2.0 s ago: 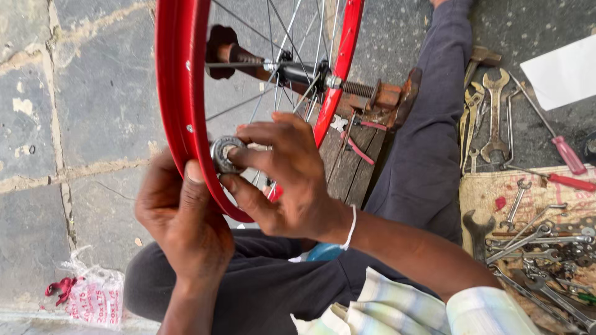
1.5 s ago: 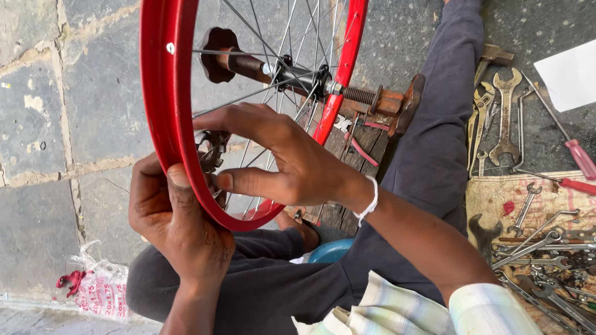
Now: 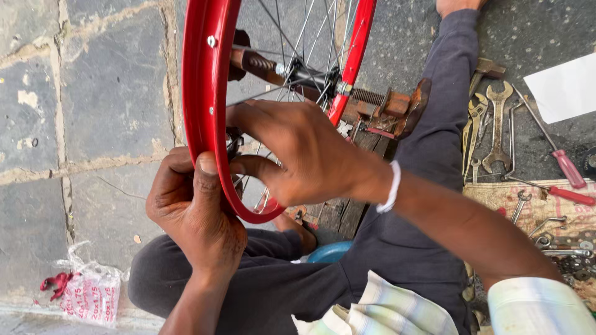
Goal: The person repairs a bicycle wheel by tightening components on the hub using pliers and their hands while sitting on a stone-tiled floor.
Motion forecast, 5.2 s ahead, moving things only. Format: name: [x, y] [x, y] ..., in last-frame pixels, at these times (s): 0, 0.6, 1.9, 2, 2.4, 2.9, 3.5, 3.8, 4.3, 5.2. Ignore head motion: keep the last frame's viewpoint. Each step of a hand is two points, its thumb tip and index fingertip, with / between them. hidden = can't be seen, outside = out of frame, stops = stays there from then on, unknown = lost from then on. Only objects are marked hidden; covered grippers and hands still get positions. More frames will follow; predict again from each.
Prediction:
round metal spoke wrench: [234, 144] [265, 145] [242, 139] [238, 152] [249, 144] [232, 135] [235, 136] [228, 140] [278, 144] [248, 143]
left hand: [206, 159]/[215, 155] [203, 170]/[202, 148] [203, 153]/[213, 149] [206, 155]/[210, 145] [208, 160]/[204, 146] [197, 159]/[202, 146] [207, 149]/[213, 130] [205, 152]/[210, 133] [197, 155]/[200, 139] [216, 149]/[231, 137]
right hand: [238, 167]/[222, 130] [257, 164]/[274, 136] [250, 165]/[236, 127] [241, 150]/[246, 136] [253, 158]/[255, 129] [232, 154]/[231, 115] [230, 148]/[241, 128] [220, 152]/[233, 122] [269, 152]/[288, 123] [255, 167]/[251, 148]

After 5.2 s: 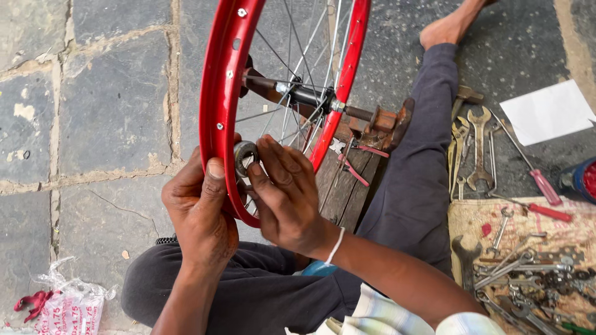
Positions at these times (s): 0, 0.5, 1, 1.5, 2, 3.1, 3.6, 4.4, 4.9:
round metal spoke wrench: [246, 158] [239, 165] [267, 150] [230, 156] [236, 156] [234, 153] [242, 151] [241, 150] [236, 155]
left hand: [217, 163]/[230, 152] [204, 168]/[211, 160] [194, 172]/[204, 169] [200, 172]/[204, 161] [210, 168]/[219, 156] [207, 167]/[210, 162] [219, 168]/[221, 156] [209, 167]/[220, 162] [212, 164]/[223, 155]
right hand: [252, 181]/[248, 162] [235, 169]/[243, 147] [256, 169]/[265, 146] [228, 184]/[212, 137] [240, 176]/[241, 153] [230, 177]/[218, 142] [248, 174]/[254, 150] [235, 176]/[220, 133] [240, 172]/[246, 154]

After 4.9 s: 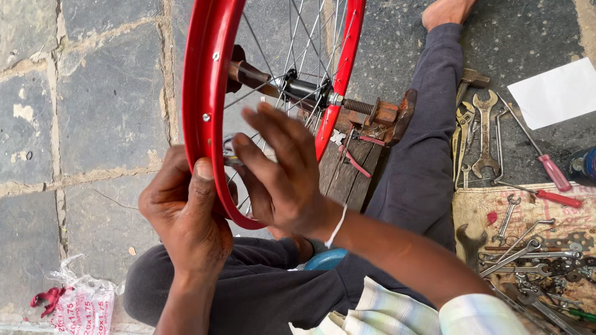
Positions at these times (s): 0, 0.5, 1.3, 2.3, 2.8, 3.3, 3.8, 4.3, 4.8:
round metal spoke wrench: [230, 152] [235, 159] [229, 151] [286, 149] [238, 159] [246, 160] [239, 152] [268, 157] [231, 152]
left hand: [205, 161]/[217, 152] [202, 160]/[207, 153] [194, 164]/[205, 157] [185, 166]/[198, 157] [204, 167]/[213, 162] [216, 168]/[229, 151] [206, 162]/[208, 154] [204, 164]/[195, 153] [203, 168]/[207, 158]
right hand: [235, 169]/[240, 150] [236, 155]/[235, 145] [223, 187]/[205, 138] [278, 172]/[293, 151] [238, 189]/[224, 144] [250, 179]/[249, 157] [243, 156]/[250, 149] [257, 175]/[271, 148] [229, 169]/[227, 134]

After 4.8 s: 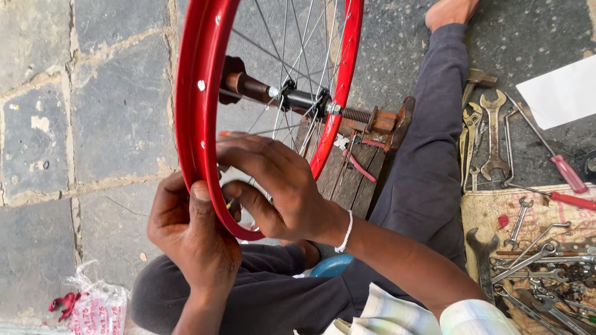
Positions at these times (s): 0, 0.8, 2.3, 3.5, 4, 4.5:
round metal spoke wrench: [223, 170] [225, 164] [217, 166] [227, 175] [236, 176] [237, 163]
left hand: [197, 186]/[203, 174] [201, 177]/[209, 165] [191, 189]/[197, 174] [201, 182]/[212, 173] [210, 186]/[220, 176] [202, 180]/[213, 172]
right hand: [223, 186]/[218, 153] [224, 181]/[233, 170] [212, 190]/[203, 159] [229, 193]/[216, 153] [236, 197]/[237, 173] [247, 189]/[224, 148]

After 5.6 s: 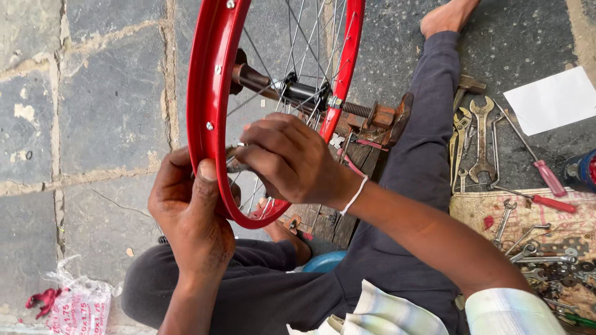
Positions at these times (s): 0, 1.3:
round metal spoke wrench: [237, 158] [237, 132]
right hand: [246, 153]/[244, 142] [231, 152]/[233, 123]

